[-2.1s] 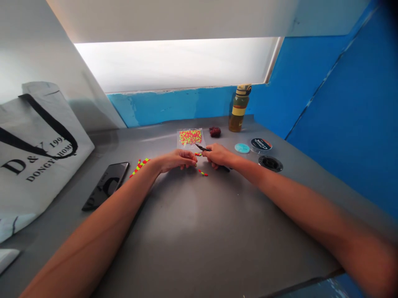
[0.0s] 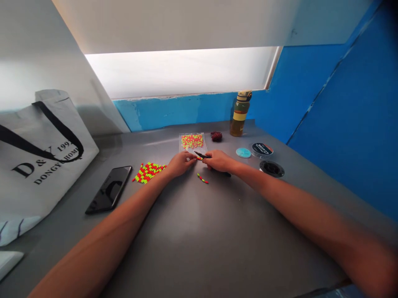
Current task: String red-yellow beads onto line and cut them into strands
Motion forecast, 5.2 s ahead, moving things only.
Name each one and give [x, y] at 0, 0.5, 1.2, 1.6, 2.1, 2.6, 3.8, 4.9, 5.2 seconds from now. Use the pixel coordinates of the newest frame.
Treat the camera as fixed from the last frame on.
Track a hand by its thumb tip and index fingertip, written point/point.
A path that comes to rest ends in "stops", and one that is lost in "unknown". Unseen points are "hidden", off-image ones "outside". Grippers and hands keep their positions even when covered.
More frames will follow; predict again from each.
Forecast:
left hand: [197, 160]/[199, 159] [197, 161]/[199, 159] [196, 156]/[194, 157] [192, 154]/[191, 152] [193, 154]/[191, 152] [192, 155]/[191, 152] [192, 154]/[193, 152] stops

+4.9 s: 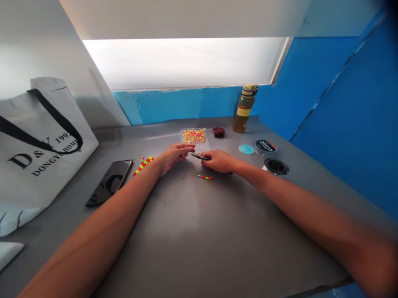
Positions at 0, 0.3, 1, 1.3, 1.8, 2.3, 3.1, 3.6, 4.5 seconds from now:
blue-handled cutting pliers: [206, 159] [206, 160] [205, 159] [205, 159] [206, 158] [206, 158] [211, 155] [198, 179] [195, 175]
short red-yellow bead strand: [205, 177] [205, 178] [205, 177] [205, 177] [206, 177] [205, 177] [205, 175] [204, 173] [202, 169]
left hand: [194, 149]/[195, 147] [194, 149]/[196, 147] [195, 144]/[196, 151] [195, 148]/[197, 153] [195, 149]/[196, 154] [196, 149]/[196, 154] [193, 146]/[194, 148] [191, 143]/[192, 146] [188, 137]/[190, 138]
right hand: [203, 162]/[203, 165] [203, 163]/[203, 165] [203, 163]/[204, 165] [204, 162]/[203, 164] [205, 162]/[203, 164] [205, 161]/[205, 164] [203, 162]/[207, 156] [193, 188]/[197, 175] [198, 159]/[203, 161]

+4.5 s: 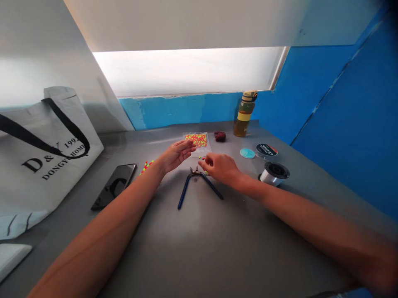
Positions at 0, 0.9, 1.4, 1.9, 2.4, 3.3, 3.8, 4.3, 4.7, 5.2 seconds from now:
left hand: [191, 142]/[192, 142] [194, 148]/[195, 149] [198, 161]/[201, 158] [198, 165]/[202, 160] [196, 154]/[199, 155] [199, 171]/[203, 166] stops
right hand: [200, 163]/[205, 165] [210, 161]/[201, 155] [201, 157]/[199, 155] [199, 162]/[197, 162] [199, 160]/[197, 161] [198, 168]/[197, 169] stops

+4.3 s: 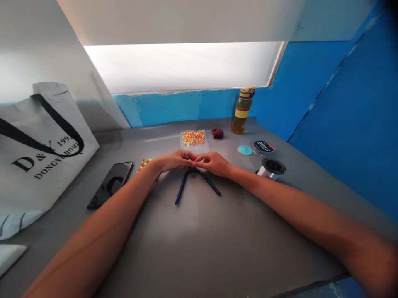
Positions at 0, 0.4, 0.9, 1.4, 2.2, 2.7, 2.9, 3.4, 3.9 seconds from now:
left hand: [195, 166]/[199, 164] [195, 167]/[199, 166] [194, 166]/[199, 165] [193, 166]/[199, 164] [192, 168]/[197, 166] [193, 162]/[196, 161] [195, 164]/[198, 162] [195, 159]/[195, 159] [194, 155]/[194, 152]
right hand: [195, 164]/[194, 165] [195, 166]/[194, 168] [195, 166]/[193, 168] [196, 166]/[193, 167] [197, 168]/[194, 171] [196, 161]/[196, 167] [198, 156]/[198, 163] [200, 153]/[199, 155] [198, 157]/[197, 160]

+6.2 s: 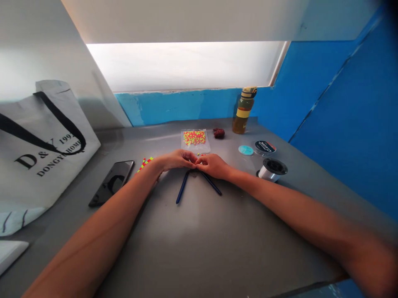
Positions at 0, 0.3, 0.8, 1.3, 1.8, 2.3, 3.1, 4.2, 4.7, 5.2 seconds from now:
blue-handled cutting pliers: [195, 174] [195, 174] [195, 174] [196, 175] [194, 171] [209, 147] [209, 146] [208, 156] [206, 156] [208, 153]
short red-yellow bead strand: hidden hidden hidden hidden hidden [211, 172] [204, 178] [205, 177] [205, 177] [202, 173]
left hand: [196, 168]/[198, 165] [196, 165]/[197, 162] [194, 157]/[196, 155] [194, 156]/[195, 155] [193, 156]/[194, 154] [194, 156]/[195, 154] [195, 156]/[196, 155] [195, 151]/[195, 156] [197, 153]/[196, 157] [199, 160]/[200, 163]
right hand: [196, 166]/[195, 168] [197, 163]/[195, 163] [201, 160]/[200, 163] [205, 174]/[212, 177] [202, 167]/[204, 168] [210, 148]/[212, 144] [205, 151]/[206, 150] [199, 158]/[205, 162] [200, 153]/[208, 165] [202, 148]/[210, 163]

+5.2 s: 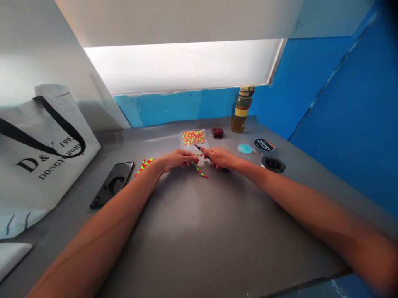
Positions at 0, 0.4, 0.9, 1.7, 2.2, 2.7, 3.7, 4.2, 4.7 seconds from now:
left hand: [198, 160]/[199, 162] [197, 161]/[201, 158] [200, 166]/[203, 162] [198, 157]/[198, 153] [199, 160]/[198, 161] [195, 153]/[193, 151] [191, 148]/[191, 146] stops
right hand: [200, 148]/[209, 163] [201, 148]/[208, 163] [202, 147]/[209, 162] [203, 155]/[210, 161] [203, 156]/[210, 162] [203, 157]/[209, 163] [199, 159]/[204, 165] stops

